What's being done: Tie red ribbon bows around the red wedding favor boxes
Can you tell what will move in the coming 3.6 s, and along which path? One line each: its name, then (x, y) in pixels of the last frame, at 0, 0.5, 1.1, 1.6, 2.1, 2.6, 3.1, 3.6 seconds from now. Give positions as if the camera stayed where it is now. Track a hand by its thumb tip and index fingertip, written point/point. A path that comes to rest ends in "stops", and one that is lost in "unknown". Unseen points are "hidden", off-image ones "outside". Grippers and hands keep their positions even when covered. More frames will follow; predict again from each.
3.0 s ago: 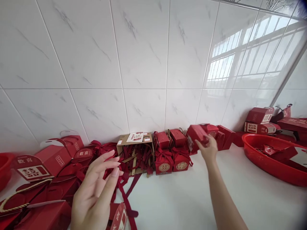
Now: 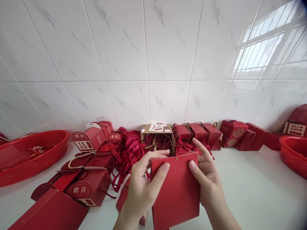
plain red tapered favor box: (176, 190) (113, 177) (128, 179) (171, 191) (181, 198) (182, 197) (185, 198) (186, 197)
white wedding couple card: (157, 127) (154, 127) (157, 124) (209, 162) (184, 185) (183, 181) (185, 182) (186, 181)
left hand: (168, 163)/(167, 158) (99, 153)/(98, 156) (115, 157)/(118, 159) (169, 156)/(167, 167) (163, 155)/(166, 160) (177, 159)/(172, 162) (178, 161)/(174, 162) (180, 161)/(174, 160)
right hand: (192, 161)/(195, 140) (153, 127)/(155, 124) (160, 121)/(155, 114) (216, 150)/(220, 144) (195, 169)/(196, 165) (187, 165)/(191, 162) (187, 165)/(192, 163) (189, 166)/(194, 163)

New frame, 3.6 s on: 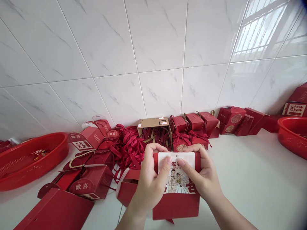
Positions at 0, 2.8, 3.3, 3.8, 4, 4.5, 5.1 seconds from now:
plain red tapered favor box: (177, 188) hidden hidden hidden (173, 191) (174, 180) (179, 178)
white wedding couple card: (177, 173) hidden hidden hidden (173, 182) (175, 169) (178, 171)
dark red strap with gold stud: hidden (182, 164) (187, 163) (183, 170) (196, 145) (191, 167) (189, 170)
right hand: (179, 158)/(185, 155) (178, 150)/(177, 147) (200, 172)/(199, 177) (187, 164)/(184, 167) (204, 144)/(205, 141) (191, 168)/(185, 171) (188, 161)/(187, 152)

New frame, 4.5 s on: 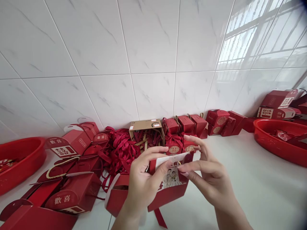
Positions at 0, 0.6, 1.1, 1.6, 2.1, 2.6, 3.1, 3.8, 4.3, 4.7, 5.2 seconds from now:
plain red tapered favor box: (169, 182) (174, 180) (178, 163) (182, 162) (181, 167) (175, 174) (174, 173) (180, 168) (181, 164) (183, 164) (180, 161)
white wedding couple card: (170, 171) (174, 173) (177, 159) (183, 157) (182, 164) (175, 175) (173, 175) (181, 168) (182, 165) (185, 167) (180, 163)
dark red strap with gold stud: (185, 167) (183, 171) (185, 161) (182, 158) (169, 168) (149, 177) (154, 172) (164, 180) (167, 177) (169, 178) (177, 186)
left hand: (170, 160)/(170, 159) (174, 163)/(178, 161) (183, 169)/(164, 156) (178, 163)/(175, 170) (157, 171)/(153, 178) (139, 169)/(130, 167) (154, 155)/(140, 156) (170, 172)/(176, 169) (171, 169)/(178, 166) (174, 169)/(182, 167) (173, 181)/(182, 164)
right hand: (185, 169)/(180, 172) (182, 162)/(181, 153) (187, 151)/(196, 152) (188, 147)/(197, 149) (186, 156)/(197, 156) (180, 183)/(191, 178) (181, 189)/(192, 186) (180, 176)/(189, 176) (182, 173)/(190, 174) (180, 172)/(189, 173) (188, 175)/(197, 179)

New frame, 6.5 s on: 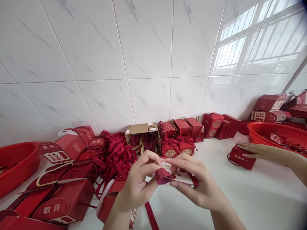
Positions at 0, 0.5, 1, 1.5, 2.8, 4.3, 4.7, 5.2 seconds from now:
plain red tapered favor box: (177, 174) (174, 177) (169, 183) (169, 187) (146, 156) (204, 144) (205, 144) (207, 144)
white wedding couple card: (176, 172) (174, 180) (169, 183) (171, 185) (127, 153) (204, 137) (205, 138) (206, 139)
dark red strap with gold stud: (162, 176) (162, 172) (163, 165) (163, 164) (99, 144) hidden hidden hidden
left hand: (162, 173)/(166, 179) (162, 171)/(162, 178) (164, 169)/(164, 176) (165, 171)/(165, 174) (113, 146)/(109, 148) (119, 149)/(113, 150) (103, 148)/(96, 149) (81, 154)/(70, 158)
right hand: (172, 183)/(168, 171) (169, 183)/(172, 178) (174, 175)/(181, 182) (174, 177)/(182, 182) (159, 196)/(153, 151) (204, 147)/(211, 145) unknown

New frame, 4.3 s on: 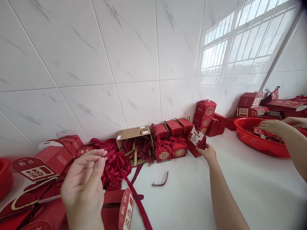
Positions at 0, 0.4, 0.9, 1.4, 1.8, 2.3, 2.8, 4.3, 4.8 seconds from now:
dark red strap with gold stud: hidden hidden hidden hidden (140, 157) (134, 166) (145, 200) hidden hidden
plain red tapered favor box: hidden hidden outside outside outside outside outside hidden (103, 219)
left hand: (105, 159)/(98, 160) (87, 159)/(80, 161) (64, 169)/(50, 174) (29, 175)/(32, 182) (18, 180)/(25, 186) (103, 160)/(103, 160) (141, 185)/(149, 173) unknown

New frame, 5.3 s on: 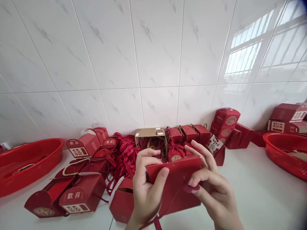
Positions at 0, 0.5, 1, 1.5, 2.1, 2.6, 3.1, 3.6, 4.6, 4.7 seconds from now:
dark red strap with gold stud: (185, 190) (171, 183) (172, 183) (173, 183) (168, 168) (170, 166) (149, 169) (161, 181) (156, 174) (159, 179)
plain red tapered favor box: (175, 185) (172, 178) (172, 179) (172, 181) (182, 169) (180, 167) (168, 184) (172, 183) (175, 182) (175, 182)
left hand: (165, 167)/(163, 167) (168, 170)/(166, 169) (169, 170)/(167, 170) (170, 172)/(169, 171) (171, 171)/(165, 168) (171, 181)/(167, 175) (144, 164)/(138, 160) (165, 172)/(167, 173) (163, 169)/(161, 166) (166, 173)/(166, 173)
right hand: (190, 183)/(188, 190) (183, 172)/(181, 173) (182, 170)/(179, 170) (182, 168)/(184, 165) (192, 157)/(200, 156) (190, 156)/(198, 155) (173, 186)/(179, 180) (173, 187)/(180, 182) (176, 180)/(183, 174) (175, 180)/(183, 174)

